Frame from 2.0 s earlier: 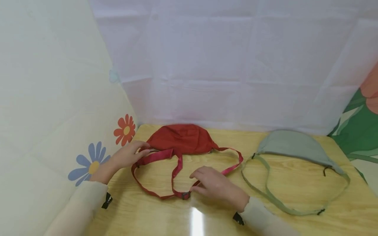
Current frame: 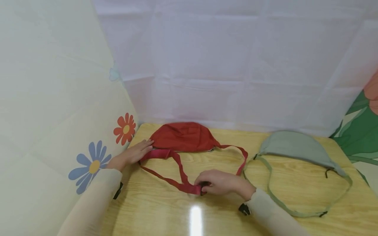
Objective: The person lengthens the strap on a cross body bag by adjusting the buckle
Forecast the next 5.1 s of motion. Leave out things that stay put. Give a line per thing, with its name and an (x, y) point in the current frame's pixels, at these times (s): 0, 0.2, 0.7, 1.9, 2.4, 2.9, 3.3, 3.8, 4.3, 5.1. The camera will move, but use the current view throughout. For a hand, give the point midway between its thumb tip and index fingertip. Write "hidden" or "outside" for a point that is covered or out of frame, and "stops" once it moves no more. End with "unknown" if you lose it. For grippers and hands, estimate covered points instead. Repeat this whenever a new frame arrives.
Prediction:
right hand: (186, 187) (189, 183) (188, 182) (191, 198) (188, 197) (193, 189) (208, 177) (231, 171) (252, 172) (281, 183)

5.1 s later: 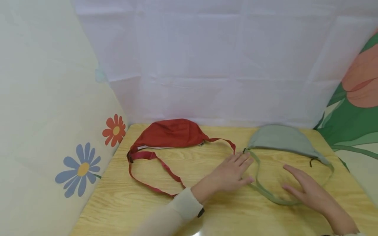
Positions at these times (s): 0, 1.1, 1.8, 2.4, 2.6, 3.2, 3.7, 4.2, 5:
left hand: (241, 167) (265, 191) (256, 182) (262, 168) (262, 168) (277, 167) (281, 165) stops
right hand: (268, 175) (281, 191) (285, 186) (289, 174) (290, 170) (287, 166) (290, 166) (291, 165) (289, 163)

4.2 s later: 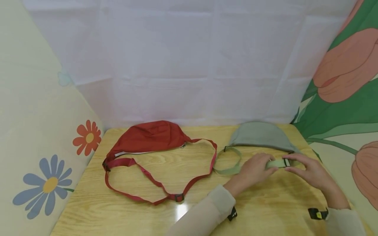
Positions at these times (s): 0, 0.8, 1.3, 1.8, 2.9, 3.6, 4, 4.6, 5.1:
left hand: (263, 164) (262, 162) (262, 163) (258, 164) (263, 163) (271, 162) (267, 161) (265, 162) (264, 163)

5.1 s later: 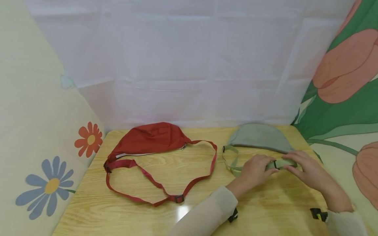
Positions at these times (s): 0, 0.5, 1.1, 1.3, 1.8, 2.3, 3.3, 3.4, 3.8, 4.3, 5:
left hand: (264, 164) (259, 163) (259, 163) (258, 163) (256, 163) (257, 162) (256, 168) stops
right hand: (269, 162) (277, 160) (267, 163) (270, 162) (278, 157) (281, 158) (273, 164) (272, 164) (269, 166) (273, 165) (279, 163)

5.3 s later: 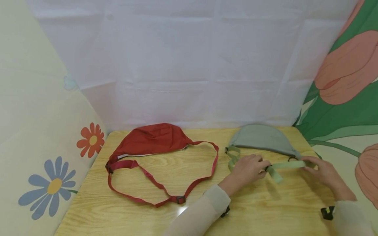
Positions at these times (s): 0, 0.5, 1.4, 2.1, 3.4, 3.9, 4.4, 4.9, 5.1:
left hand: (255, 167) (253, 169) (254, 168) (254, 165) (254, 173) (251, 179) (244, 184) (239, 175) (234, 159)
right hand: (287, 163) (299, 162) (278, 167) (253, 167) (277, 168) (269, 170) (259, 172) (249, 176) (245, 179)

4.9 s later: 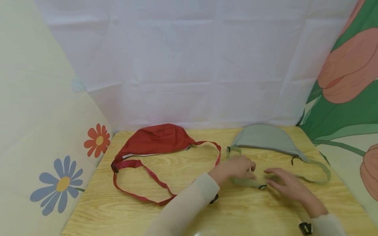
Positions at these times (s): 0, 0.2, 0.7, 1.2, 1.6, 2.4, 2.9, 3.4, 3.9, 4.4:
left hand: (241, 174) (236, 159) (234, 143) (227, 143) (225, 144) (226, 142) (226, 142) (225, 142) stops
right hand: (252, 176) (248, 179) (243, 182) (243, 188) (245, 201) (245, 205) (240, 192) (254, 181) (255, 179) (248, 175)

